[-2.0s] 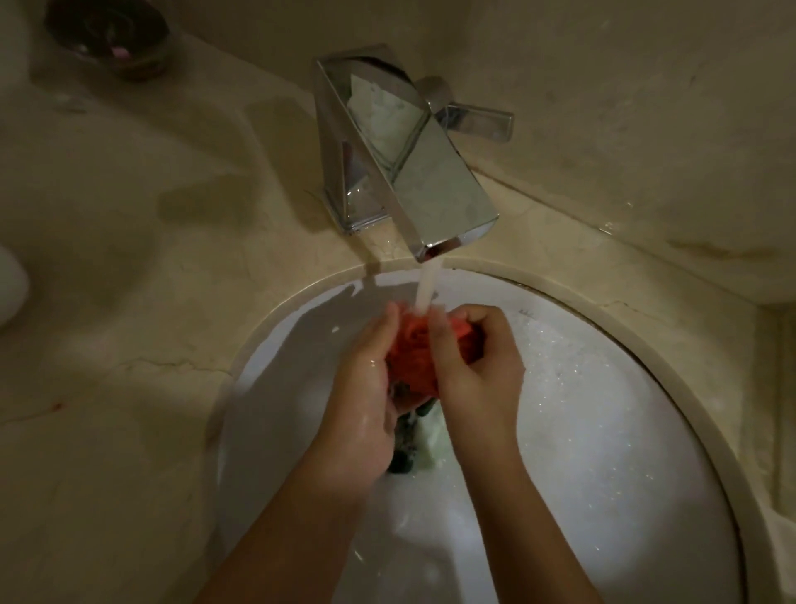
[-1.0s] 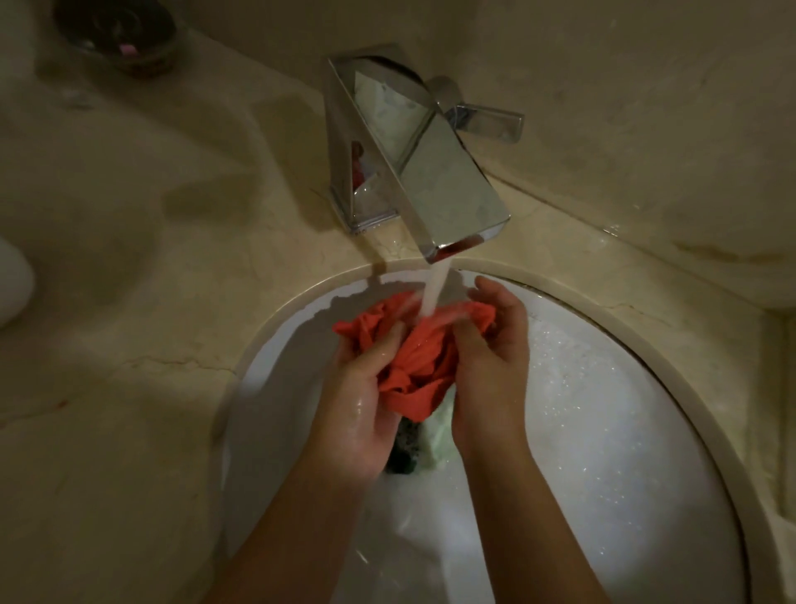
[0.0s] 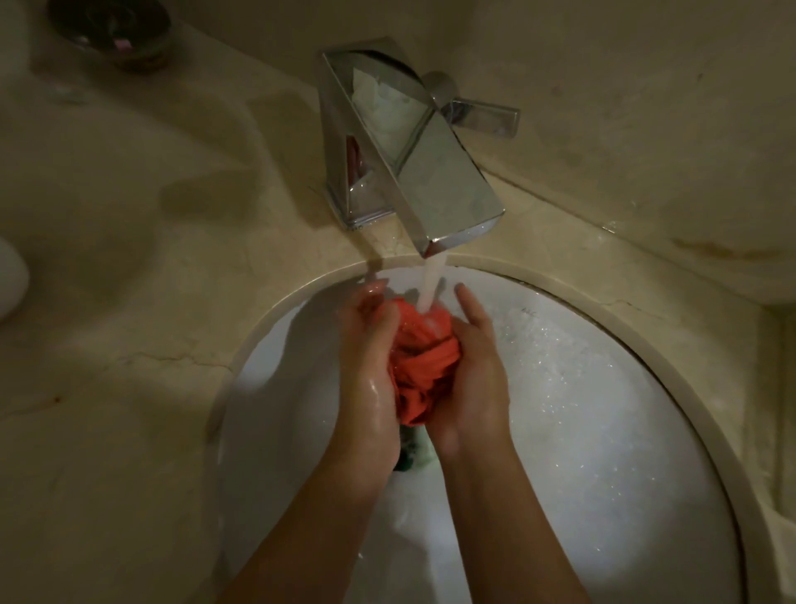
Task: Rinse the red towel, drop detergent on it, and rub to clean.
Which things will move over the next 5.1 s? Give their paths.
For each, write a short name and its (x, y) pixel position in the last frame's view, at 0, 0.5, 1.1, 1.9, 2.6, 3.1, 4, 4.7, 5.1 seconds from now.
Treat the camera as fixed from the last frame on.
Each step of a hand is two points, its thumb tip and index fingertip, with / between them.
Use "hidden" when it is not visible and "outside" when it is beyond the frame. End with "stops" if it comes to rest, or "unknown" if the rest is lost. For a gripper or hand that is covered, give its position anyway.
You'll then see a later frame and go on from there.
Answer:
red towel: (423, 357) (396, 332) (416, 377) (386, 380) (453, 486) outside outside (603, 580) (552, 530)
left hand: (401, 298)/(413, 286) (412, 306)/(423, 325) (427, 333)/(427, 316) (404, 332)/(385, 344) (483, 436)/(453, 397) outside/(646, 585) (570, 532)/(547, 508) (573, 446)/(622, 586) (592, 464)/(558, 487)
right hand: (445, 306)/(429, 288) (415, 322)/(390, 333) (427, 298)/(409, 298) (472, 179)/(499, 116) (519, 416)/(497, 383) (610, 533)/(481, 505) (591, 587)/(557, 569) (567, 545)/(577, 596) (595, 523)/(569, 513)

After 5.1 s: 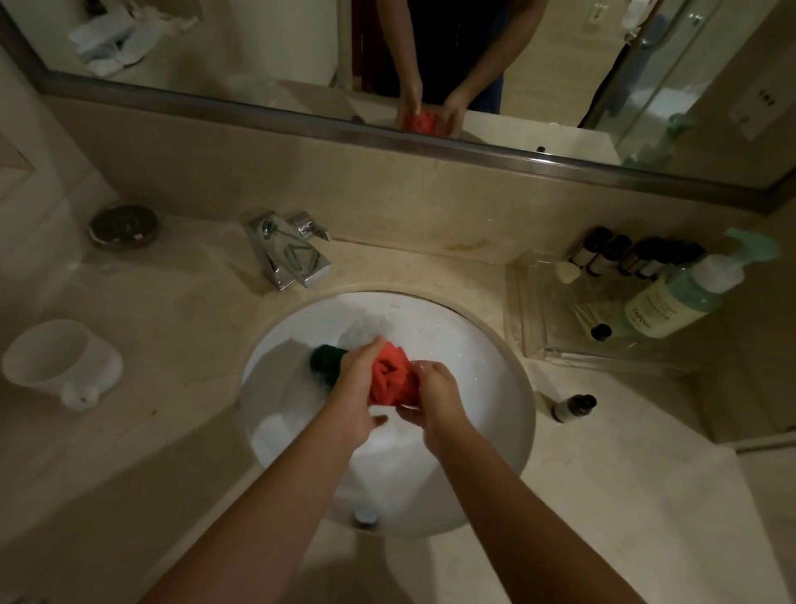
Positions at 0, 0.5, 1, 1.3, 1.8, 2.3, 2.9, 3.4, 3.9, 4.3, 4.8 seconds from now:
red towel: (393, 377) (400, 372) (397, 362) (400, 369) (403, 366) (409, 374) (388, 361) (396, 368) (386, 360) (395, 372) (387, 355)
left hand: (388, 340)/(395, 363) (409, 382)/(407, 348) (377, 333)/(401, 346) (398, 339)/(419, 340) (411, 352)/(421, 347) (398, 324)/(403, 323) (387, 340)/(391, 307) (379, 314)/(390, 300) (352, 301)/(369, 304) (362, 304)/(383, 304) (359, 333)/(371, 339)
right hand: (410, 370)/(402, 371) (420, 347)/(420, 363) (446, 310)/(441, 308) (448, 320)/(414, 367) (421, 334)/(404, 342) (414, 339)/(429, 342) (459, 322)/(475, 326) (474, 336)/(471, 308) (471, 330)/(468, 317) (429, 337)/(396, 377) (474, 338)/(487, 325)

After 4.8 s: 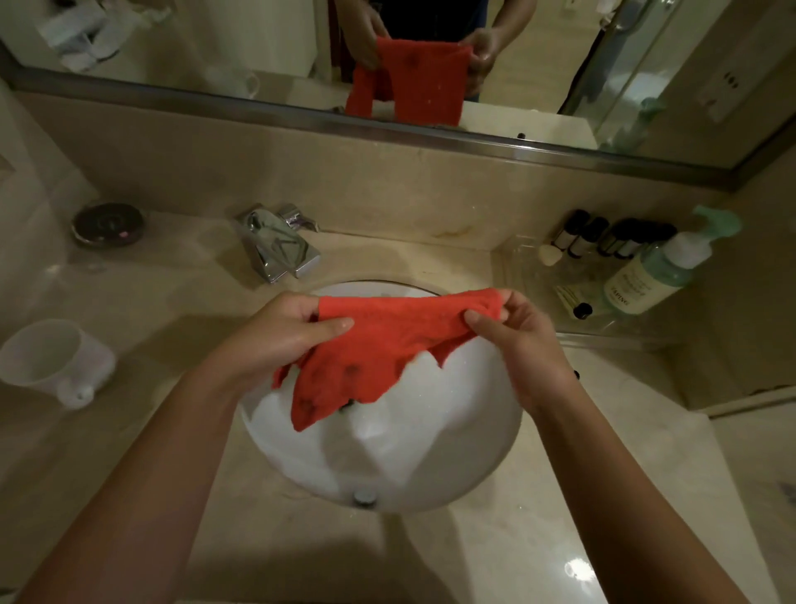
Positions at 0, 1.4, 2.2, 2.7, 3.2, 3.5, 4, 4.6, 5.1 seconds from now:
red towel: (379, 339) (404, 354) (392, 364) (391, 373) (385, 385) (387, 382) (390, 375) (406, 377) (407, 375)
left hand: (352, 319)/(364, 324) (358, 360)/(344, 348) (392, 381)/(395, 363) (388, 383)/(400, 339) (372, 386)/(382, 341) (359, 372)/(373, 344) (361, 372)/(379, 348) (361, 366)/(361, 348) (373, 374)/(374, 336)
right hand: (462, 319)/(474, 306) (438, 295)/(438, 292) (404, 294)/(406, 273) (454, 350)/(401, 380) (406, 402)/(407, 390) (419, 394)/(413, 368) (430, 383)/(419, 351) (433, 374)/(440, 352) (442, 355)/(484, 328)

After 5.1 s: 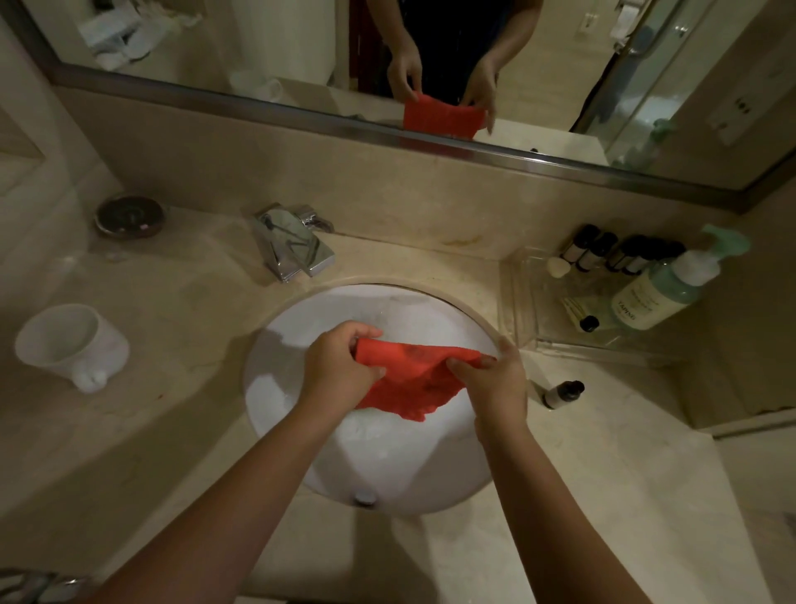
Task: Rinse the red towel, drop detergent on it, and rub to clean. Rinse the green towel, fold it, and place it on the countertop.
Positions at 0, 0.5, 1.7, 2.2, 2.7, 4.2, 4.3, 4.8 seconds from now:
red towel: (414, 376) (419, 362) (518, 486) (616, 531) (620, 474) (644, 457) stops
dark green towel: (348, 375) (348, 375) (348, 375) (348, 375) (348, 375) (348, 375) (348, 375) (325, 358)
left hand: (382, 374)/(385, 336) (388, 340)/(374, 342) (503, 441)/(504, 421) (629, 517)/(604, 427) (630, 487)/(621, 415) (458, 470)/(422, 404) (419, 454)/(380, 395) (336, 400)/(326, 364)
right hand: (449, 358)/(492, 334) (459, 339)/(464, 357) (573, 490)/(534, 461) (679, 541)/(653, 496) (676, 472)/(669, 428) (455, 470)/(453, 444) (419, 447)/(420, 426) (342, 370)/(341, 343)

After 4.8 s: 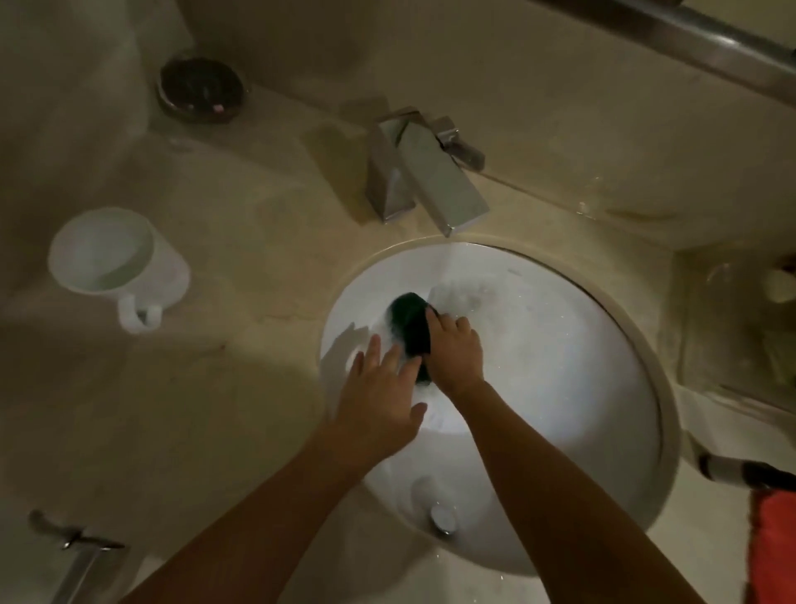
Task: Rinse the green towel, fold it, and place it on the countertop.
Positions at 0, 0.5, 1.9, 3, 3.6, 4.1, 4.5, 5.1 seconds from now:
dark green towel: (412, 326) (430, 322) (420, 330) (439, 296) (432, 332) (422, 302) (445, 284) (432, 303)
left hand: (425, 391)/(416, 340) (437, 291)/(422, 280) (427, 306)/(404, 302) (427, 259)/(420, 260) (429, 241)/(437, 267) (435, 245)/(422, 257) (479, 274)/(451, 253) (435, 278)/(430, 281)
right hand: (425, 343)/(430, 309) (438, 300)/(430, 300) (464, 151)/(437, 179) (450, 268)/(439, 265) (430, 269)/(408, 277) (463, 258)/(441, 254) (454, 248)/(427, 257) (448, 279)/(433, 287)

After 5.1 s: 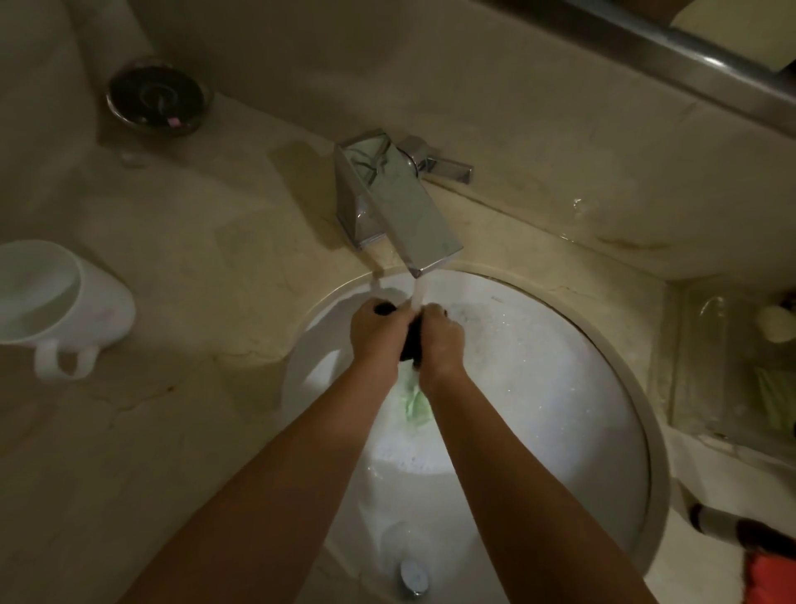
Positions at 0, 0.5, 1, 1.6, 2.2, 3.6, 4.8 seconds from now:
dark green towel: (409, 334) (411, 344) (409, 333) (407, 321) (426, 306) (419, 338) (412, 339)
left hand: (412, 306)/(407, 310) (409, 289)/(406, 291) (400, 279)/(403, 300) (391, 271)/(404, 279) (403, 289)/(409, 303) (405, 290)/(403, 312) (397, 299)/(405, 309)
right hand: (427, 308)/(410, 316) (418, 297)/(405, 301) (415, 290)/(397, 291) (416, 317)/(439, 274) (402, 302)/(386, 313) (446, 290)/(429, 303) (427, 298)/(413, 311)

